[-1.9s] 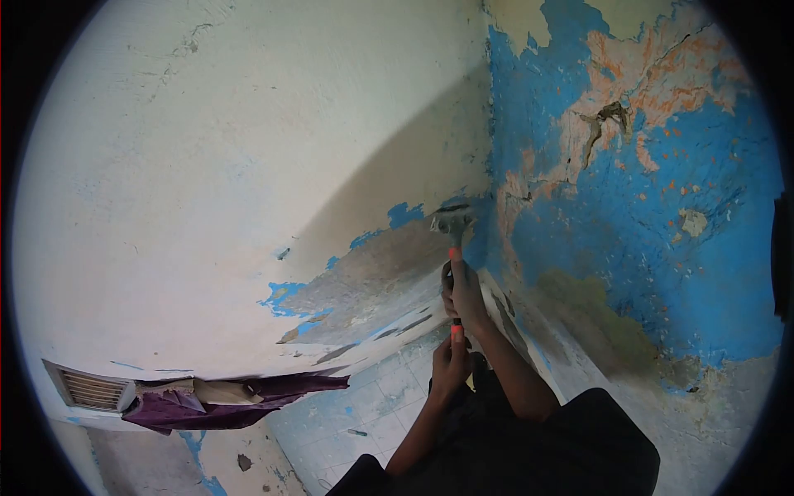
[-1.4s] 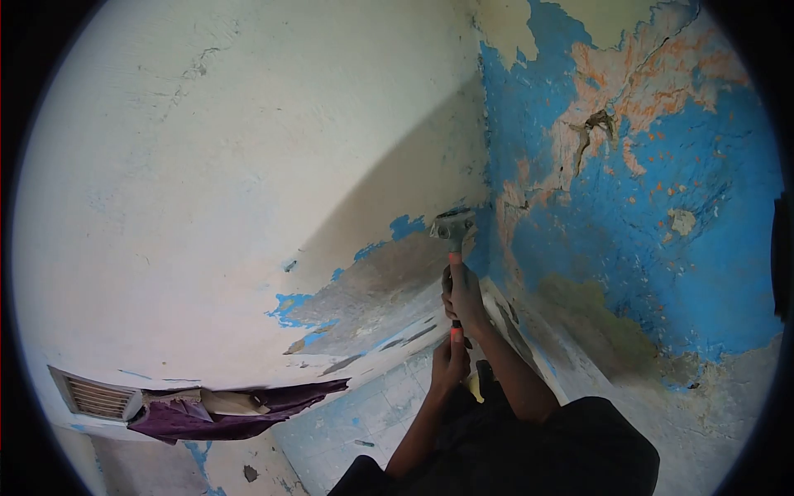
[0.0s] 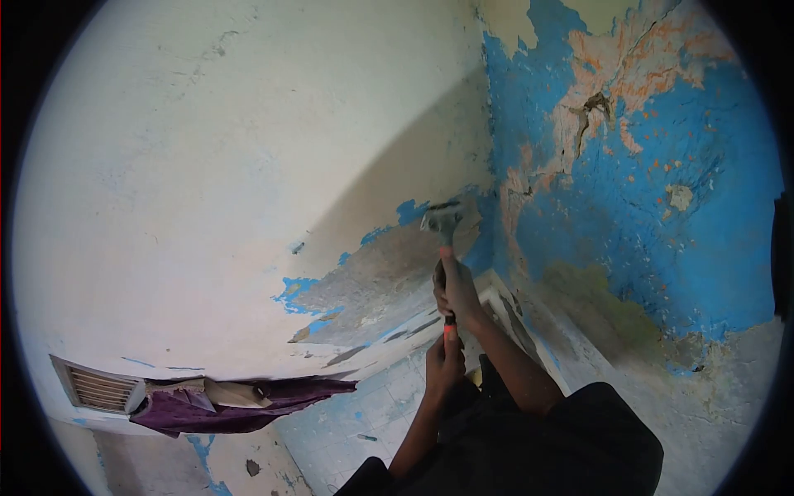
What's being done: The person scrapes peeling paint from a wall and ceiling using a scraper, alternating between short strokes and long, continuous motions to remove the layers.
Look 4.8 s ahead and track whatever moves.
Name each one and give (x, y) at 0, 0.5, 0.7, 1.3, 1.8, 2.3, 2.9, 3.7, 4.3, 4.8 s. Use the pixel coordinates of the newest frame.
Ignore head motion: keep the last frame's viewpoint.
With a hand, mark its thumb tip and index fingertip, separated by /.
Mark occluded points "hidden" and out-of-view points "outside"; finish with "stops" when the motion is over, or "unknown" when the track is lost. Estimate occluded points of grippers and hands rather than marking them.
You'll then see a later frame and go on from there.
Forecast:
paint scraper with orange and black handle: (447, 252) (411, 295) (407, 288) (428, 262) (435, 257) (430, 265) (432, 269) (448, 246) (437, 264) (448, 243)
left hand: (454, 330)/(463, 347) (431, 367)/(445, 375) (415, 363)/(435, 369) (426, 342)/(441, 358) (431, 338)/(440, 356) (427, 343)/(437, 361) (436, 340)/(450, 358) (450, 324)/(462, 345) (444, 333)/(458, 354) (449, 317)/(462, 339)
right hand: (453, 245)/(448, 279) (410, 298)/(414, 324) (406, 288)/(406, 315) (426, 259)/(424, 293) (434, 254)/(430, 289) (429, 264)/(425, 295) (434, 265)/(432, 296) (444, 247)/(442, 280) (440, 255)/(436, 280) (461, 234)/(445, 266)

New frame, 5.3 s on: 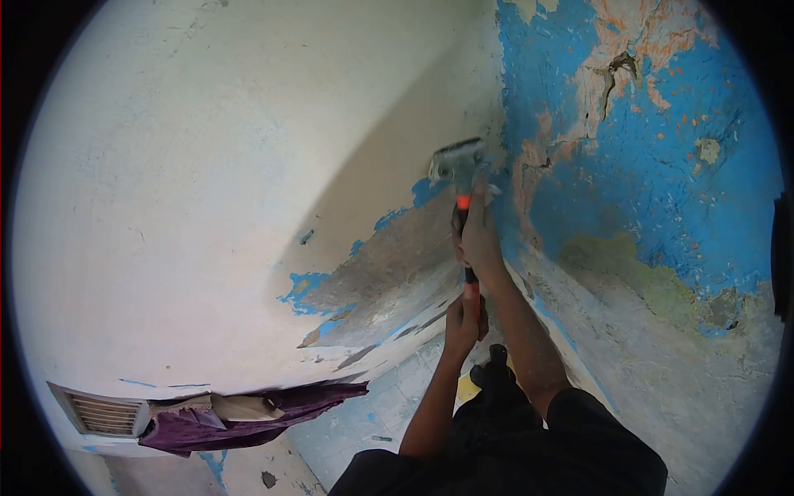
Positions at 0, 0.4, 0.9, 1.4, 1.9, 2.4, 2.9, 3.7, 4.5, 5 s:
paint scraper with orange and black handle: (463, 203) (444, 252) (442, 248) (435, 239) (449, 250) (453, 233) (450, 238) (445, 265) (367, 291) (381, 303)
left hand: (466, 291)/(481, 314) (465, 322)/(485, 339) (466, 320)/(487, 337) (457, 308)/(482, 324) (465, 311)/(489, 328) (474, 298)/(498, 313) (476, 307)/(498, 311) (474, 325)/(500, 335) (409, 341)/(440, 340) (468, 324)/(476, 325)
right hand: (478, 191)/(463, 235) (453, 234)/(447, 268) (450, 233)/(446, 271) (441, 219)/(438, 260) (456, 233)/(454, 268) (462, 210)/(461, 252) (460, 215)/(460, 255) (447, 242)/(452, 276) (358, 293)/(371, 309) (364, 317)/(377, 319)

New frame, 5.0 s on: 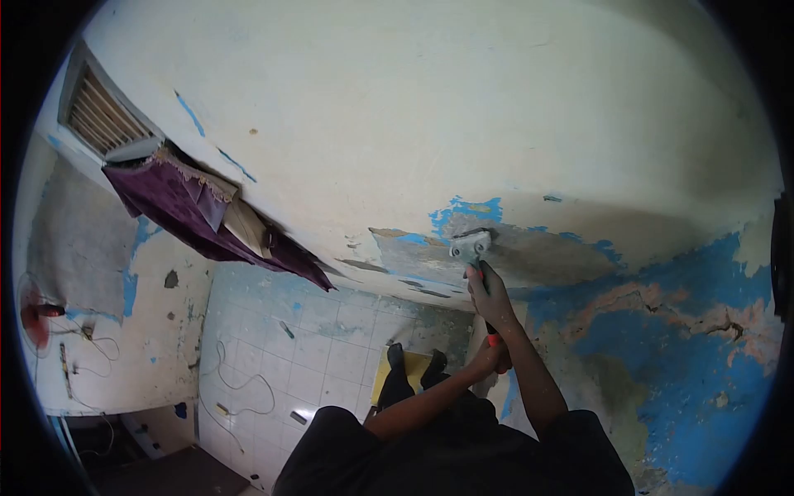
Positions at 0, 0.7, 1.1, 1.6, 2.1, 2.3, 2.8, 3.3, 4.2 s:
paint scraper with orange and black handle: (476, 268) (467, 267) (460, 261) (471, 263) (443, 257) (444, 257) (400, 249) (391, 247) (358, 246)
left hand: (507, 341)/(509, 346) (518, 341)/(508, 352) (518, 337)/(508, 347) (526, 340)/(517, 351) (507, 330)/(499, 344) (503, 334)/(495, 350) (473, 318)/(464, 334) (464, 316)/(457, 332) (426, 317)/(420, 329)
right hand: (470, 269)/(470, 279) (453, 264)/(463, 269) (447, 260)/(456, 265) (458, 262)/(466, 265) (429, 256)/(442, 261) (429, 256)/(441, 259) (388, 248)/(402, 253) (378, 244)/(392, 248) (343, 241)/(359, 246)

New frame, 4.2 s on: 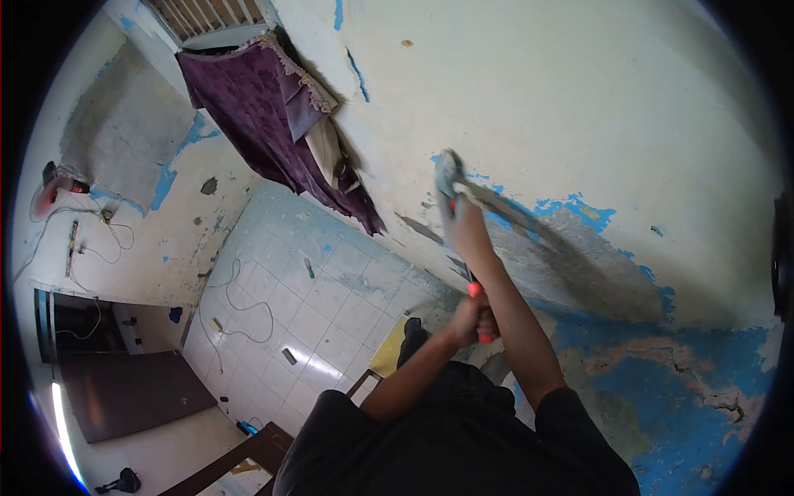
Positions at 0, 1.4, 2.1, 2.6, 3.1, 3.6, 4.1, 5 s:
paint scraper with orange and black handle: (452, 206) (514, 234) (490, 223) (479, 229) (469, 235) (470, 209) (473, 212) (455, 217)
left hand: (492, 300)/(482, 310) (507, 315)/(500, 326) (471, 295)/(464, 305) (451, 288)/(444, 296) (435, 291)/(426, 300) (441, 276)/(434, 285) (441, 272)/(433, 280) (427, 279)/(419, 289)
right hand: (440, 194)/(450, 205) (513, 226)/(508, 248) (480, 206)/(479, 225) (467, 213)/(463, 229) (456, 219)/(455, 233) (458, 194)/(454, 212) (461, 196)/(456, 211) (445, 199)/(444, 216)

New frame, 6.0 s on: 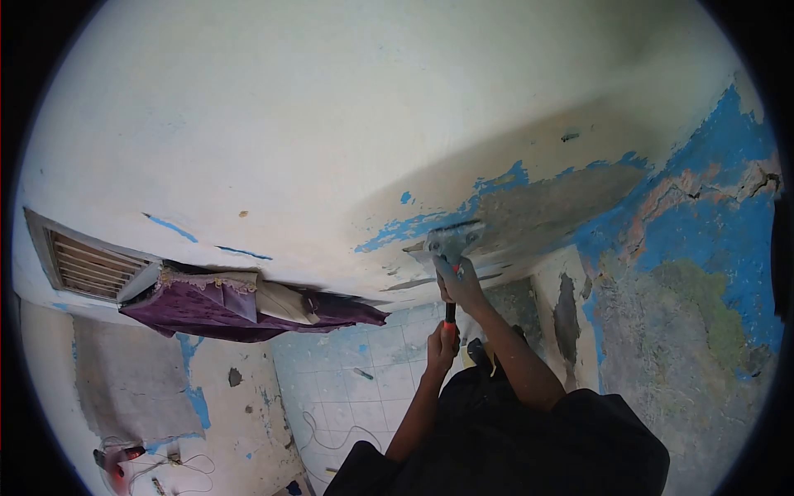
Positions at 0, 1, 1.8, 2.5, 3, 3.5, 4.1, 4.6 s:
paint scraper with orange and black handle: (455, 267) (475, 254) (478, 246) (473, 230) (480, 266) (457, 253) (456, 265) (450, 258)
left hand: (447, 326)/(455, 337) (467, 315)/(480, 330) (465, 308)/(482, 328) (471, 299)/(489, 309) (476, 323)/(491, 339) (462, 311)/(481, 324) (460, 322)/(483, 335) (457, 319)/(481, 331)
right hand: (436, 260)/(444, 277) (451, 245)/(457, 261) (448, 229)/(458, 250) (473, 242)/(469, 264) (481, 272)/(474, 288) (458, 261)/(455, 280) (453, 269)/(451, 288) (447, 267)/(445, 284)

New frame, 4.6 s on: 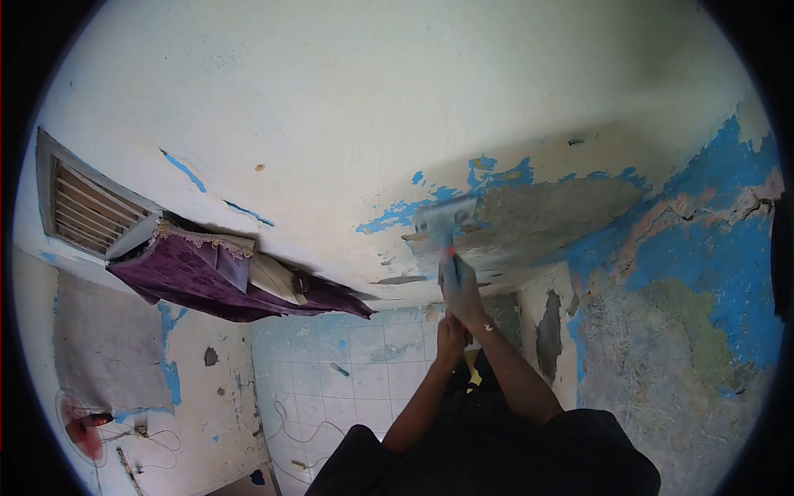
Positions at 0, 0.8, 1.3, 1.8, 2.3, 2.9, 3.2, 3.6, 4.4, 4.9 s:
paint scraper with orange and black handle: (448, 250) (448, 249) (458, 269) (457, 266) (469, 246) (516, 252) (515, 247) (517, 244) (505, 242) (489, 241)
left hand: (447, 312)/(469, 328) (442, 294)/(455, 308) (450, 317)/(463, 332) (447, 306)/(457, 323) (454, 283)/(462, 301) (535, 302)/(555, 320) (541, 294)/(577, 298) (549, 290)/(580, 287) (552, 288)/(582, 294) (548, 284)/(577, 286)
right hand: (445, 256)/(440, 274) (444, 248)/(442, 268) (457, 272)/(452, 290) (455, 265)/(451, 283) (466, 243)/(459, 263) (505, 258)/(507, 262) (510, 254)/(513, 254) (515, 252)/(518, 252) (510, 254)/(514, 249) (499, 252)/(504, 249)

